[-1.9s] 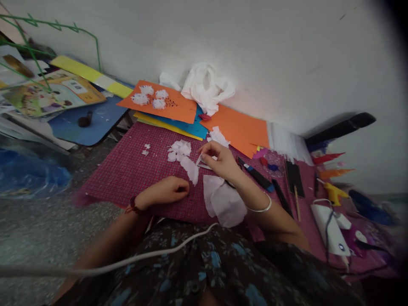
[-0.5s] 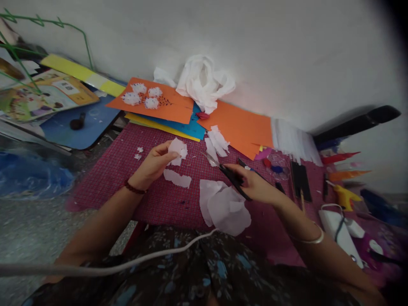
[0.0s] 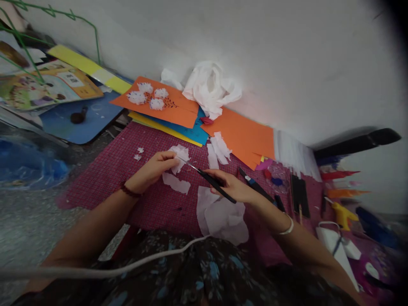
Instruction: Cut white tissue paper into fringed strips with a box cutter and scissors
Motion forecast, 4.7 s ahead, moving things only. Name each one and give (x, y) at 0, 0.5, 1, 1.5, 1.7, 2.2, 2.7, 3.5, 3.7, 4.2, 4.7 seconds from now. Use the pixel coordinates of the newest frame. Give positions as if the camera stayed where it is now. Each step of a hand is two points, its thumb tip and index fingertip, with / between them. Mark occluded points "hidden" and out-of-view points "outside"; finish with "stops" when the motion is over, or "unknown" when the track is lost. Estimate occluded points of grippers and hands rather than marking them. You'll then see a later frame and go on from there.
black-handled scissors: (207, 178) (203, 173) (207, 168) (202, 173) (203, 172) (200, 172) (203, 171) (203, 172) (201, 173) (201, 166) (204, 171)
white tissue strip: (180, 156) (180, 154) (176, 153) (178, 154) (177, 152) (178, 152) (172, 150) (178, 155) (179, 156) (179, 153) hidden
left hand: (181, 163)/(177, 168) (181, 160)/(177, 163) (173, 154)/(168, 154) (178, 157)/(172, 158) (175, 153)/(170, 154) (179, 156)/(174, 148) (171, 150)/(169, 144) (179, 158)/(174, 162) (180, 160)/(175, 162) (177, 155)/(175, 156) (176, 187)/(183, 184)
right hand: (208, 192)/(200, 174) (204, 185)/(197, 173) (210, 179)/(199, 171) (203, 184)/(195, 173) (206, 184)/(197, 175) (204, 181)/(194, 174) (205, 178)/(199, 176) (212, 181)/(205, 181) (211, 180)/(203, 181) (208, 174)/(201, 177) (214, 180)/(207, 183)

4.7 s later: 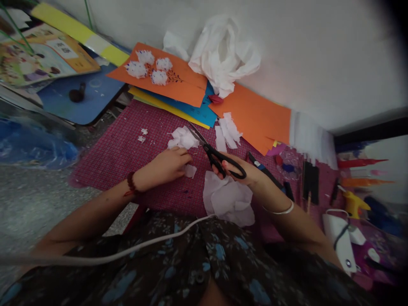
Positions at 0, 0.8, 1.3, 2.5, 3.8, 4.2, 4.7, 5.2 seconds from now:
black-handled scissors: (212, 154) (222, 165) (217, 158) (208, 155) (207, 156) (208, 156) (208, 153) (212, 156)
white tissue strip: (188, 170) (186, 131) (187, 134) (189, 134) (184, 135) (181, 133) (178, 126) (177, 130)
left hand: (182, 170)/(189, 167) (186, 135)/(173, 134) (188, 133)/(182, 118) (189, 134)/(184, 122) (183, 137)/(176, 136) (180, 136)/(175, 135) (177, 133)/(176, 130) (177, 130)/(173, 131)
right hand: (223, 164)/(214, 166) (233, 184)/(215, 166) (225, 171)/(213, 168) (211, 163)/(206, 163) (213, 165)/(205, 164) (216, 165)/(204, 162) (229, 161)/(202, 164) (230, 166)/(212, 169)

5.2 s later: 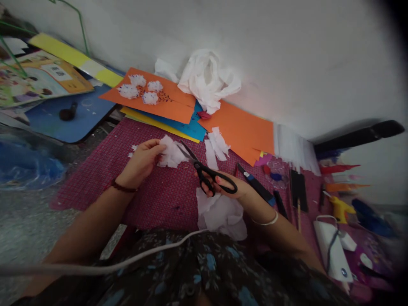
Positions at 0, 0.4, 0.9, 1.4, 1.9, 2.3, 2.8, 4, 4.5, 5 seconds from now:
black-handled scissors: (202, 171) (200, 176) (196, 171) (200, 165) (242, 176) (253, 181) (259, 182) (266, 180) (263, 180) (252, 187)
white tissue strip: hidden hidden hidden hidden (212, 152) (212, 152) (212, 152) (211, 151) (211, 148) (198, 135)
left hand: (168, 147)/(164, 148) (168, 147)/(165, 151) (174, 154)/(172, 158) (168, 154)/(173, 146) (158, 140)/(160, 138) (207, 168)/(208, 172) (212, 164)/(210, 167) (206, 156)/(207, 156) (208, 148)/(209, 148) (203, 136)/(199, 131)
right hand: (218, 181)/(203, 183) (209, 186)/(201, 185) (200, 180)/(198, 180) (212, 172)/(194, 176) (257, 190)/(236, 184) (266, 193)/(243, 184) (270, 198)/(244, 189) (273, 187)/(252, 183) (269, 189)/(250, 184) (256, 202)/(244, 191)

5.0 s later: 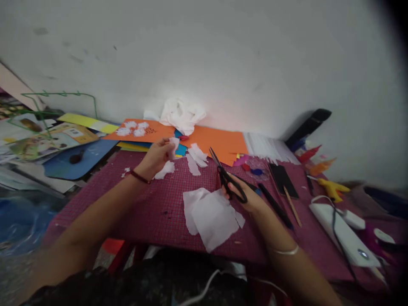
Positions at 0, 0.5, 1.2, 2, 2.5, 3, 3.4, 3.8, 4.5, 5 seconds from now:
black-handled scissors: (224, 175) (196, 187) (177, 177) (176, 177) (183, 173) (182, 175) (185, 174) (182, 174) (182, 177) (185, 178)
white tissue strip: (173, 146) (158, 165) (156, 169) (155, 170) (157, 166) (157, 167) (158, 166) (159, 163) (161, 162) (163, 163)
left hand: (175, 145)/(172, 142) (158, 152)/(160, 153) (155, 154)/(160, 154) (156, 152)/(160, 153) (158, 162)/(152, 164) (157, 163)/(156, 164) (157, 164)/(154, 167) (156, 169)/(154, 171) (164, 164)/(162, 168) (163, 166)/(161, 169)
right hand: (227, 184)/(221, 183) (194, 196)/(191, 187) (178, 184)/(180, 185) (176, 180)/(183, 186) (182, 177)/(187, 181) (186, 178)/(188, 186) (189, 178)/(191, 186) (184, 177)/(188, 184) (181, 184)/(184, 185) (181, 187)/(181, 180)

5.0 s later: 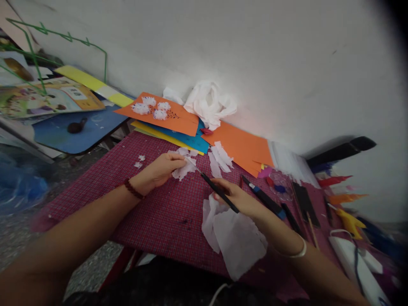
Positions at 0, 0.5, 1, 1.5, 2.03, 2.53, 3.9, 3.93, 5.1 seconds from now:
black-handled scissors: (213, 185) (211, 186) (210, 185) (216, 179) (212, 182) (211, 182) (279, 197) (280, 196) (298, 199)
large white tissue sheet: (239, 241) (239, 241) (239, 241) (239, 241) (239, 241) (239, 241) (239, 241) (239, 241) (243, 181)
left hand: (189, 165)/(187, 168) (188, 166)/(185, 169) (187, 166)/(183, 171) (186, 165)/(180, 165) (188, 162)/(182, 163) (182, 160)/(181, 161) (214, 197)/(211, 186) (220, 207)/(217, 194) (244, 188)/(247, 177)
right hand: (210, 196)/(205, 184) (209, 199)/(203, 182) (208, 198)/(203, 182) (212, 191)/(208, 177) (211, 196)/(202, 180) (209, 195)/(203, 184) (296, 215)/(266, 198) (297, 216)/(267, 198) (311, 219)/(283, 200)

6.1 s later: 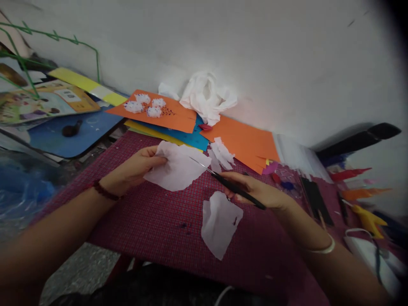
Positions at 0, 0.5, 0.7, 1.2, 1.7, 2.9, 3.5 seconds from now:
black-handled scissors: (224, 182) (222, 181) (221, 181) (222, 186) (216, 186) (219, 187) (210, 187)
large white tissue sheet: (178, 166) (178, 166) (176, 167) (177, 172) (181, 177) (180, 179) (178, 186)
left hand: (170, 163)/(172, 155) (170, 163)/(172, 158) (169, 163)/(173, 158) (177, 165)/(175, 165) (183, 174)/(183, 173) (179, 168)/(180, 171) (183, 179)/(184, 178)
right hand: (230, 202)/(213, 177) (227, 201)/(211, 178) (225, 201)/(211, 180) (225, 208)/(211, 183) (222, 209)/(206, 184) (224, 206)/(209, 187) (214, 207)/(201, 188)

